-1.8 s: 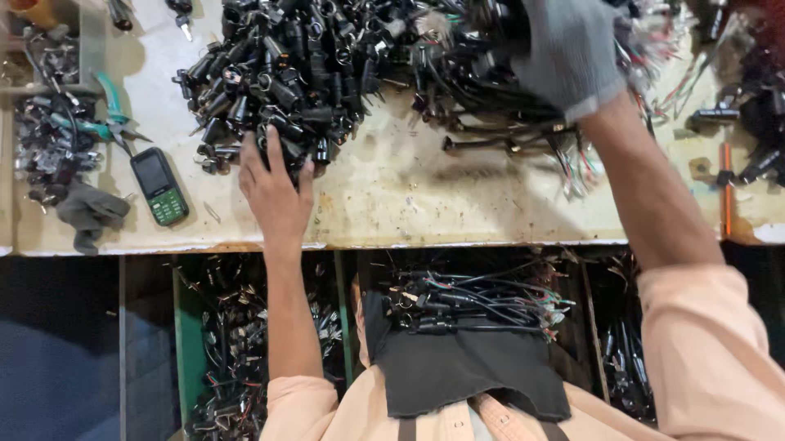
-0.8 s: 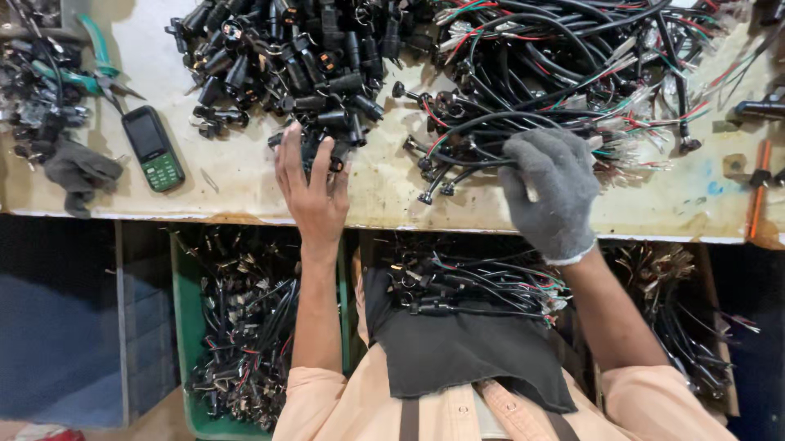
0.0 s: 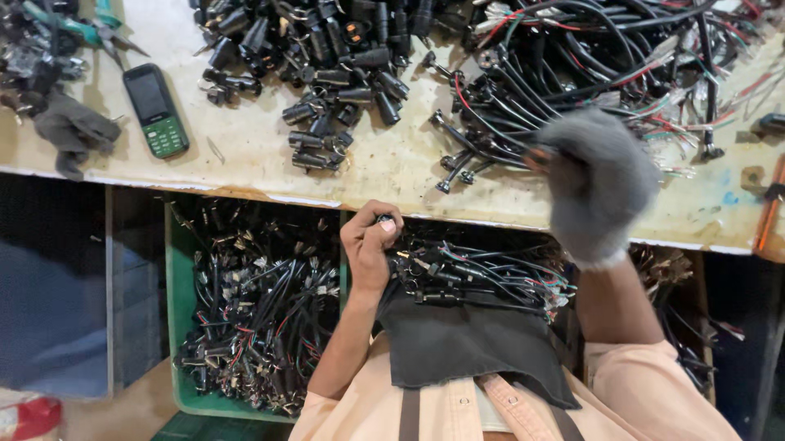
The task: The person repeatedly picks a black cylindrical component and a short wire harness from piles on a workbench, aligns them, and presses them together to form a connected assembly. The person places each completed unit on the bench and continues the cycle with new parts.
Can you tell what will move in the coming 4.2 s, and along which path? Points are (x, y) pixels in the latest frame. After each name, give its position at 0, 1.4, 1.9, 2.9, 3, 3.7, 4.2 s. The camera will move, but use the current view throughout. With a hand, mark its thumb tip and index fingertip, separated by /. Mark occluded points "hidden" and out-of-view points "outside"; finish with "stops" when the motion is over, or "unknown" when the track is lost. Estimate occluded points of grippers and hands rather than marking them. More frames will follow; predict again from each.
black cylindrical component: (385, 224) (480, 255) (438, 291) (437, 290) (437, 290) hidden hidden
short black wire harness: (542, 157) (601, 225) (501, 296) (494, 296) (494, 296) hidden hidden
black cylindrical component: (312, 159) (312, 159) (312, 159) (332, 167) (385, 191) (473, 263) (479, 264)
short black wire harness: hidden hidden hidden (497, 204) (498, 214) (587, 250) (604, 265)
left hand: (389, 222)/(397, 221) (484, 277)/(487, 234) (455, 333)/(451, 312) (343, 187)/(320, 168) (385, 203)/(387, 171) (474, 288)/(477, 253) (489, 281)/(491, 253)
right hand: (538, 152)/(531, 145) (500, 274)/(500, 261) (490, 202)/(493, 175) (494, 221)/(499, 206) (496, 230)/(496, 216) (492, 276)/(496, 273) (500, 273)/(511, 273)

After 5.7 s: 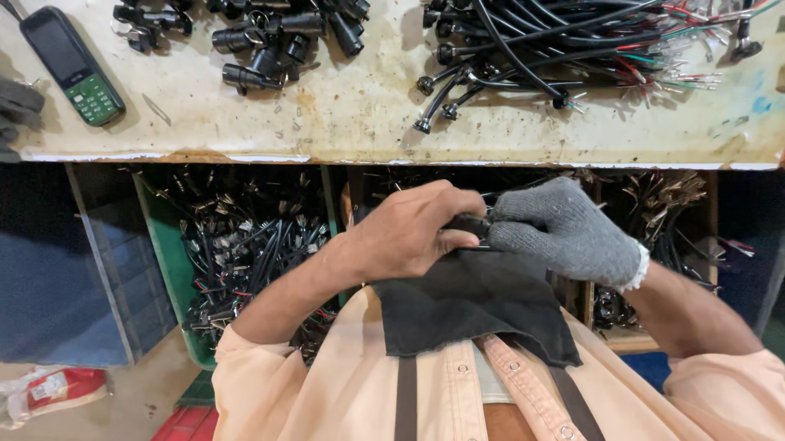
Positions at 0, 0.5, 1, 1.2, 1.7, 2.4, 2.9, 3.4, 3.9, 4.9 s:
black cylindrical component: (466, 225) (439, 245) (407, 254) (407, 254) hidden hidden hidden hidden hidden hidden
short black wire harness: (493, 218) (481, 248) (479, 249) (479, 249) (479, 249) hidden hidden hidden hidden hidden
black cylindrical component: hidden hidden hidden (345, 5) (434, 171) (457, 198) (466, 242) (431, 249) (431, 249) hidden
short black wire harness: hidden hidden (622, 30) (759, 90) (605, 175) (607, 171) (582, 206) (499, 247) (499, 247) hidden
black cylindrical component: hidden hidden hidden hidden outside outside outside outside (329, 14) (419, 176)
short black wire harness: hidden hidden hidden hidden (527, 70) (527, 70) (527, 70) (474, 85) (473, 137) (533, 163)
left hand: (477, 245)/(478, 208) (454, 270)/(447, 256) (351, 77)/(380, 47) (348, 38)/(362, 23) (455, 185)/(449, 149) (471, 215)/(472, 182) (469, 266)/(482, 237) (418, 182)/(423, 170) (355, 35)/(336, 1) (430, 175)/(438, 166)
right hand: (494, 235)/(495, 229) (483, 230)/(482, 212) (618, 42)/outside (650, 116)/(683, 71) (485, 185)/(483, 160) (488, 211)/(491, 199) (489, 251)/(493, 241) (476, 108)/(485, 88) (483, 128)/(478, 107) (531, 169)/(532, 151)

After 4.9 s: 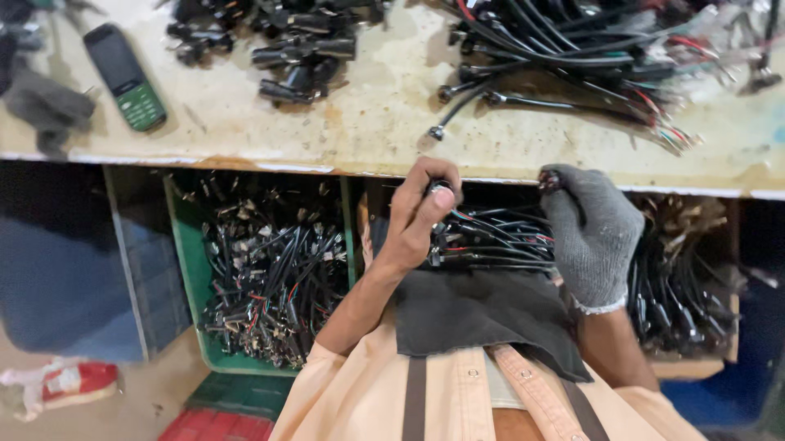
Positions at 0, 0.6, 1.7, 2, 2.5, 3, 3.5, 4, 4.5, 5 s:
black cylindrical component: (438, 190) (476, 204) (452, 259) (445, 274) hidden hidden hidden hidden hidden hidden
short black wire harness: (549, 183) (497, 202) (517, 269) (510, 272) hidden hidden hidden hidden hidden hidden
black cylindrical component: hidden hidden hidden (341, 22) (378, 97) (453, 188) (474, 218) (452, 251) (452, 266) (452, 266)
short black wire harness: (570, 108) (570, 108) (509, 98) (542, 125) (573, 156) (633, 197) (612, 209) (516, 263) stops
short black wire harness: hidden hidden hidden hidden hidden hidden hidden hidden outside (532, 129)
left hand: (448, 190)/(456, 181) (481, 219)/(487, 181) (476, 279)/(454, 260) (365, 42)/outside (404, 104)/(369, 75) (469, 198)/(471, 174) (488, 226)/(488, 187) (481, 277)/(469, 262) (443, 143)/(448, 131) outside
right hand: (547, 188)/(549, 171) (501, 222)/(503, 213) (504, 134)/(513, 109) (534, 144)/(538, 129) (571, 170)/(560, 161) (503, 197)/(507, 191) (501, 224)/(505, 221) (497, 55)/(527, 28) outside/(685, 13) (532, 139)/(543, 103)

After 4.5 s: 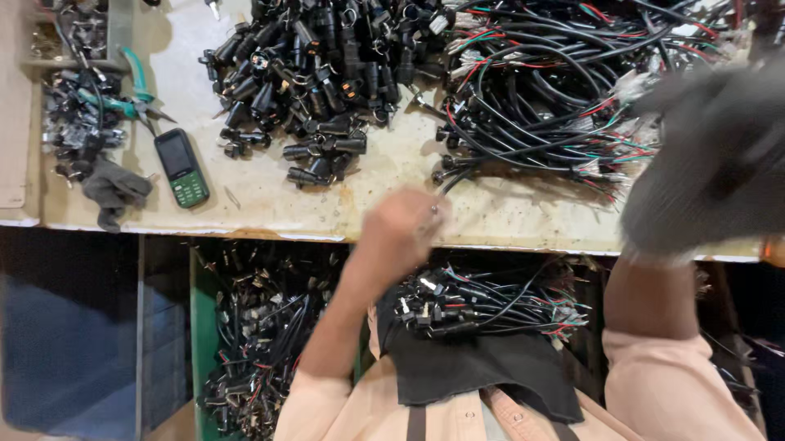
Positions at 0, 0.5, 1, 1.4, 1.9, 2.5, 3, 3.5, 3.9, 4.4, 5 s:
black cylindrical component: hidden (412, 78) (460, 242) (470, 239) (470, 239) (464, 246) (464, 258) (462, 324) (456, 331) stops
short black wire harness: (638, 110) (514, 205) (530, 304) (490, 319) (497, 312) (510, 301) (505, 306) (502, 315) (512, 311) stops
black cylindrical component: hidden hidden hidden hidden hidden hidden hidden hidden hidden (337, 143) (335, 159)
short black wire harness: hidden hidden hidden hidden hidden hidden hidden hidden (479, 137) (473, 201) (581, 240)
left hand: (439, 216)/(443, 207) (417, 91)/(401, 71) (475, 254)/(472, 229) (478, 251)/(475, 221) (479, 252)/(468, 226) (471, 258)/(473, 232) (472, 276)/(469, 236) (476, 356)/(478, 335) (470, 312)/(466, 294) (350, 141)/(353, 125) (364, 171)/(331, 154)
right hand: (607, 114)/(605, 122) (516, 213)/(521, 184) (518, 245)/(513, 227) (493, 240)/(495, 221) (493, 259)/(493, 241) (495, 256)/(496, 242) (496, 276)/(495, 265) (494, 289)/(501, 279) (484, 150)/(485, 140) (478, 228)/(484, 185) (580, 197)/(597, 190)

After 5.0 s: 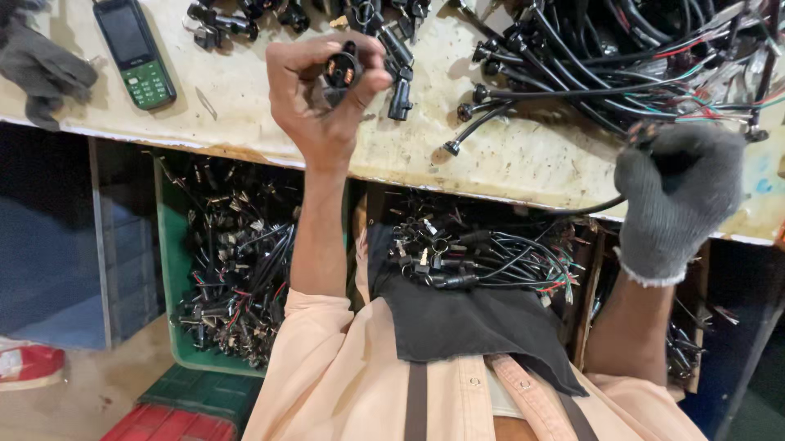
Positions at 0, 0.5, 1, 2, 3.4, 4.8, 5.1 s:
black cylindrical component: (342, 70) (462, 196) (460, 196) (478, 221) (448, 252) hidden hidden
short black wire harness: (607, 203) (521, 149) (555, 209) (492, 216) (505, 241) hidden hidden
black cylindrical component: hidden (397, 96) (397, 96) (397, 96) (397, 96) (492, 207) (494, 219)
left hand: (377, 90)/(338, 62) (475, 209)/(478, 185) (474, 209)/(476, 187) (482, 229)/(496, 196) (466, 278)/(468, 256) (493, 225)/(496, 190) (492, 235)/(496, 203)
right hand: (618, 155)/(643, 149) (514, 158)/(522, 145) (530, 139)/(529, 129) (506, 240)/(492, 229) (529, 271)/(538, 255) (522, 226)/(529, 226) (511, 240)/(515, 231)

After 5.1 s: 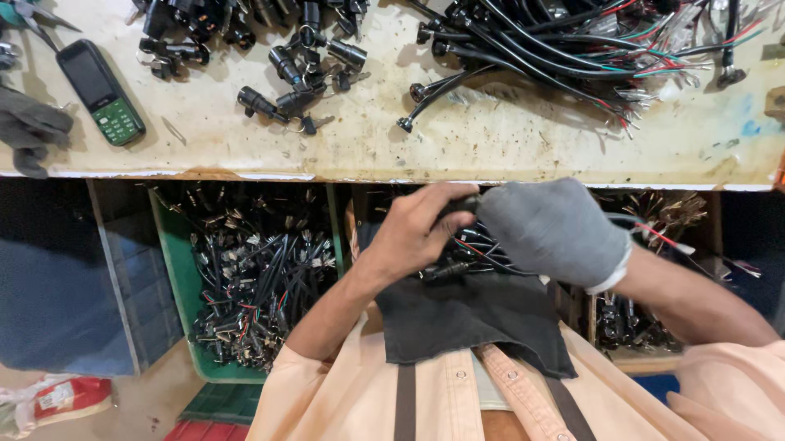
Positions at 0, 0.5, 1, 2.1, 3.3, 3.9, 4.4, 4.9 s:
black cylindrical component: (461, 205) (450, 250) (431, 292) hidden hidden hidden hidden hidden
short black wire harness: (616, 218) (473, 222) (495, 279) hidden hidden hidden hidden hidden
black cylindrical component: (296, 100) (296, 100) (297, 100) (456, 203) (439, 262) (434, 279) stops
short black wire harness: (472, 74) (472, 74) (498, 71) (663, 193) (505, 275) (496, 274) (496, 274) hidden
black cylindrical component: (347, 53) (347, 53) (347, 53) (347, 53) (347, 53) (351, 55) (413, 180) (457, 196)
short black wire harness: hidden hidden hidden hidden hidden (674, 28) (524, 199) (480, 195)
left hand: (472, 220)/(471, 187) (462, 281)/(460, 260) (309, 106)/(284, 84) (466, 218)/(470, 183) (462, 297)/(458, 272) (357, 59)/(359, 15) (440, 189)/(428, 162) (470, 216)/(468, 174)
right hand: (493, 222)/(497, 213) (483, 245)/(483, 238) (533, 67)/(532, 78) (505, 230)/(507, 215) (488, 228)/(504, 219) (596, 59)/(621, 25) (527, 208)/(513, 202) (486, 223)/(488, 213)

